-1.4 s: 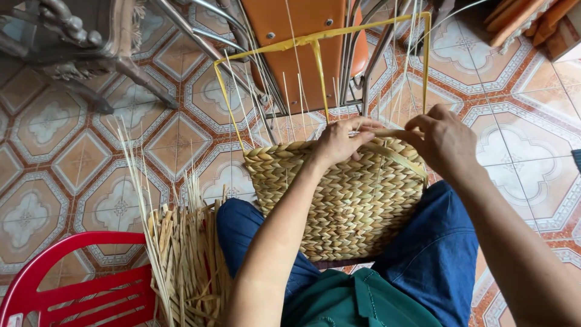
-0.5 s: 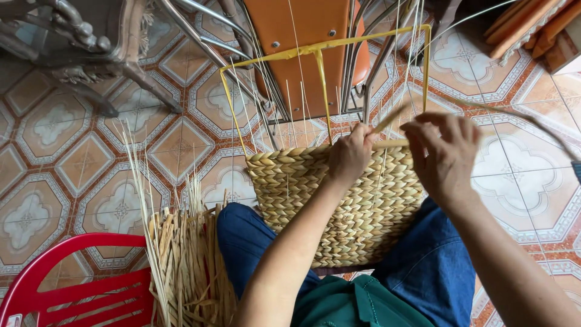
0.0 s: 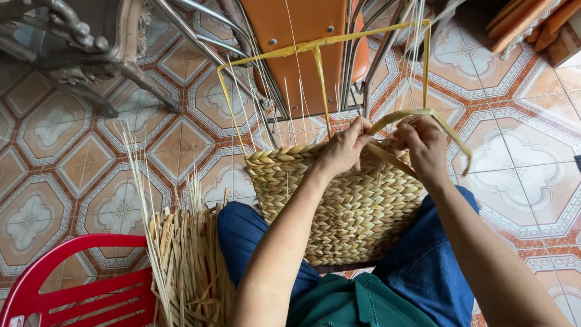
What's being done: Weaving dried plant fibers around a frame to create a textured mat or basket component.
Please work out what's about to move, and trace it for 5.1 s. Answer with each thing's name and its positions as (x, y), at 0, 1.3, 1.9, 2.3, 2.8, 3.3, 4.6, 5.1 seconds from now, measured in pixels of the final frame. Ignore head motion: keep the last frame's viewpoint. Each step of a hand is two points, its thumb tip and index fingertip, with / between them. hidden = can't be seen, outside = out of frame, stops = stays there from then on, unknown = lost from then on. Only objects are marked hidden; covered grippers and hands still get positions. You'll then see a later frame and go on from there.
left hand: (372, 136)/(370, 135) (375, 126)/(376, 129) (363, 130)/(359, 122) (384, 141)/(384, 137) (371, 145)/(372, 139) (372, 133)/(376, 135) (383, 125)/(378, 123) (386, 137)/(379, 135)
right hand: (402, 127)/(397, 125) (441, 149)/(447, 149) (426, 147)/(437, 143) (410, 147)/(413, 141) (376, 131)/(389, 125) (405, 133)/(398, 135) (409, 153)/(412, 149) (400, 135)/(399, 124)

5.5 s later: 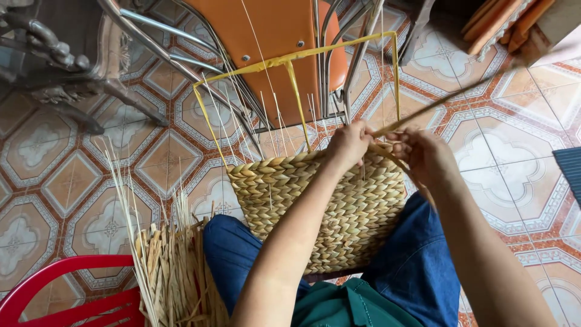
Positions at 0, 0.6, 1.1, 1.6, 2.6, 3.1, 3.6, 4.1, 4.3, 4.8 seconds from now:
left hand: (368, 134)/(371, 129) (379, 128)/(381, 135) (366, 140)/(364, 133) (384, 130)/(377, 134) (387, 126)/(391, 130) (388, 136)/(381, 106) (406, 144)/(398, 138) (390, 119)/(385, 125) (388, 124)/(388, 128) (407, 127)/(400, 115)
right hand: (413, 128)/(401, 130) (410, 144)/(408, 139) (419, 142)/(422, 138) (398, 134)/(397, 131) (408, 144)/(413, 138) (413, 158)/(415, 155) (411, 122)/(413, 116) (405, 107)/(397, 96) (403, 106)/(395, 107) (447, 113)/(440, 114)

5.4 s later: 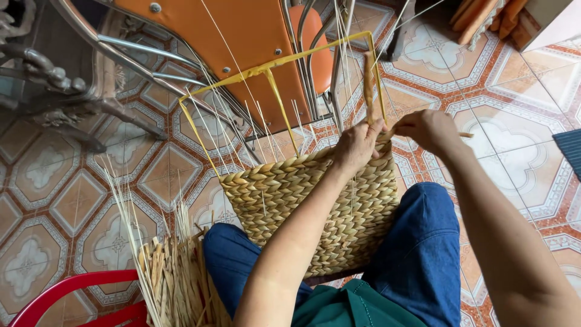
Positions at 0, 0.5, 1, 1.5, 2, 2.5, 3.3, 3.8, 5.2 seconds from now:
woven fiber panel on yellow frame: (310, 195) (309, 197) (315, 200) (318, 199) (326, 223) (332, 235) (316, 217) (317, 216) (314, 211)
left hand: (380, 121)/(383, 129) (387, 118)/(380, 117) (379, 166)/(372, 155) (234, 209)/(228, 200) (232, 237)/(238, 226) (237, 252)/(241, 243) (245, 243)/(229, 230) (248, 241)/(228, 228) (239, 223)/(231, 211)
right hand: (396, 131)/(399, 127) (391, 140)/(382, 129) (393, 139)/(388, 127) (394, 140)/(390, 126) (419, 164)/(415, 144) (434, 183)/(431, 162) (401, 153)/(393, 146) (402, 156)/(394, 142) (395, 153)/(390, 143)

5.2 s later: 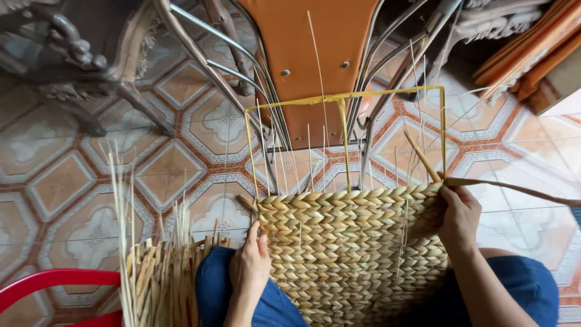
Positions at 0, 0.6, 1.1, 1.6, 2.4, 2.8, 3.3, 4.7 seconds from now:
woven fiber panel on yellow frame: (350, 236) (359, 228) (356, 224) (357, 222) (358, 225) (358, 224) (362, 223) (366, 223)
left hand: (265, 237)/(256, 222) (264, 224)/(257, 215) (294, 221)/(294, 211) (428, 168)/(419, 164) (451, 172)/(449, 165) (413, 176)/(411, 173) (421, 174)/(419, 166) (361, 189)/(361, 181)
right hand: (445, 187)/(440, 176) (455, 171)/(448, 159) (454, 163)/(452, 148) (447, 163)/(447, 153) (447, 158)/(443, 155) (440, 163)/(438, 159) (457, 163)/(451, 150) (433, 164)/(436, 161)

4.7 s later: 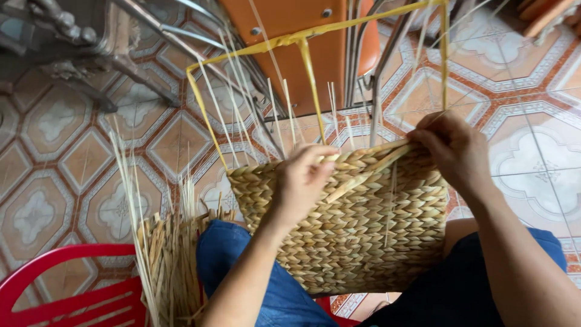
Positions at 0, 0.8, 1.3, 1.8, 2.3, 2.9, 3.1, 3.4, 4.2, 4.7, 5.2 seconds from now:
long dried fiber strand: hidden hidden (165, 228) (71, 236) (293, 189) (285, 200) (293, 194) (366, 154) (227, 221) (224, 219) (259, 206)
left hand: (330, 165)/(331, 156) (194, 231)/(194, 230) (174, 227)/(172, 230) (67, 190)/(99, 190) (402, 139)/(404, 132) (398, 151)/(390, 126) (378, 156)/(382, 131) (371, 140)/(371, 136) (402, 151)/(404, 142) (369, 164)/(371, 139) (350, 144)/(351, 130)

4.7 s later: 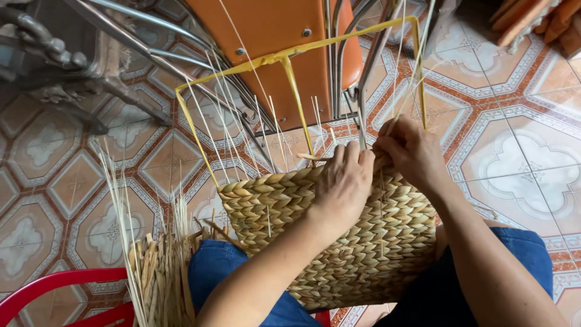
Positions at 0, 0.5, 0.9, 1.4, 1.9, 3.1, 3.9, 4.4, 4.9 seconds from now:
long dried fiber strand: (222, 234) (257, 220) (284, 209) (334, 155) (200, 127) (254, 181) (251, 178) (249, 184) (244, 191)
left hand: (364, 174)/(364, 150) (344, 155)/(344, 141) (365, 164)/(359, 143) (312, 164)/(312, 156) (364, 171)/(355, 170) (314, 175)/(319, 167) (347, 146)/(344, 148) (334, 159)/(330, 161) (322, 183)/(323, 173)
right hand: (380, 141)/(387, 136) (366, 155)/(365, 143) (372, 142)/(377, 133) (373, 143)/(374, 137) (375, 137)/(378, 130) (369, 142)/(376, 141) (364, 146)/(365, 139) (361, 152)/(359, 146) (372, 151)/(367, 140)

